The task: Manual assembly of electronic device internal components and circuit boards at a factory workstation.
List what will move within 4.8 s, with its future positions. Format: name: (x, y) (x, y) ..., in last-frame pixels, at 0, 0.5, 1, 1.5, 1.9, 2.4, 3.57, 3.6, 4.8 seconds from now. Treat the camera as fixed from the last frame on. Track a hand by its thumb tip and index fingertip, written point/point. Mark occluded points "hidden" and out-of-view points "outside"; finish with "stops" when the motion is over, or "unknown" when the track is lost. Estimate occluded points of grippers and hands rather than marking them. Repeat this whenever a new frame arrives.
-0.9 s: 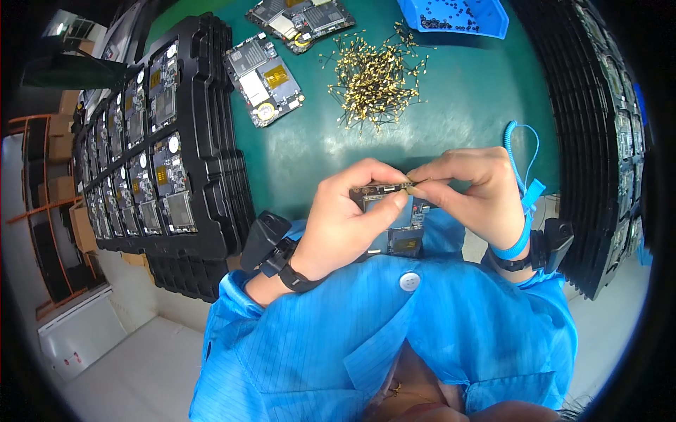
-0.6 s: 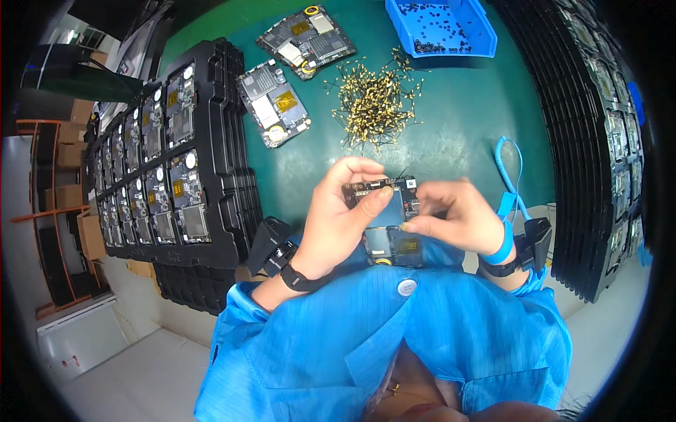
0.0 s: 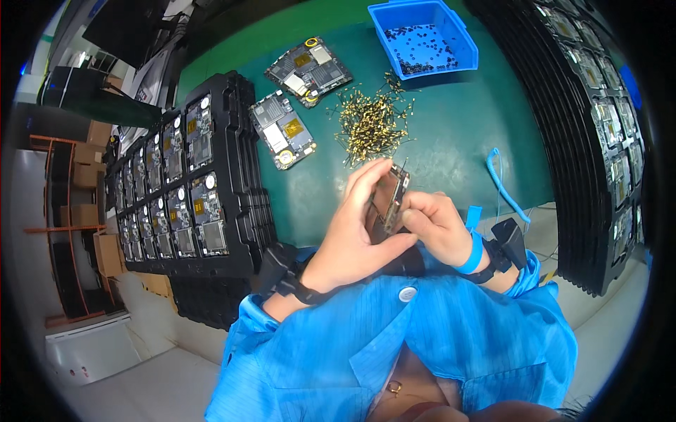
dark circuit board assembly: (388, 207) (394, 232) (392, 232) (399, 252) (401, 254) (402, 255) (405, 255) stops
left hand: (409, 236)/(385, 162) (385, 217)/(397, 197) (387, 213)/(393, 206) (400, 237)/(398, 238) (400, 236)/(400, 237) (404, 237)/(400, 240) (407, 240)/(403, 239) stops
right hand: (396, 217)/(394, 218) (399, 215)/(394, 193) (422, 195)/(405, 186) (414, 214)/(407, 214) (422, 216)/(417, 214) (426, 222)/(420, 221) (425, 238)/(427, 228) (425, 238)/(428, 228) (427, 243)/(423, 224)

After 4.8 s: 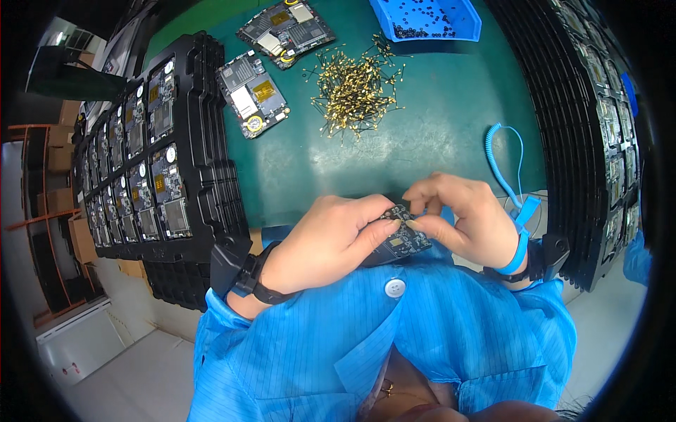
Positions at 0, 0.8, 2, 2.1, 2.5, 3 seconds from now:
dark circuit board assembly: (395, 239) (406, 244) (403, 250) (403, 251) (404, 248) (380, 229)
left hand: (391, 226)/(387, 222) (396, 251)/(394, 240) (394, 259)/(397, 241) (395, 260)/(398, 241) (396, 257)/(399, 238) (375, 204)/(381, 199)
right hand: (417, 226)/(413, 205) (421, 249)/(418, 234) (420, 252)/(418, 240) (420, 252)/(418, 240) (419, 249)/(415, 239) (409, 243)/(401, 212)

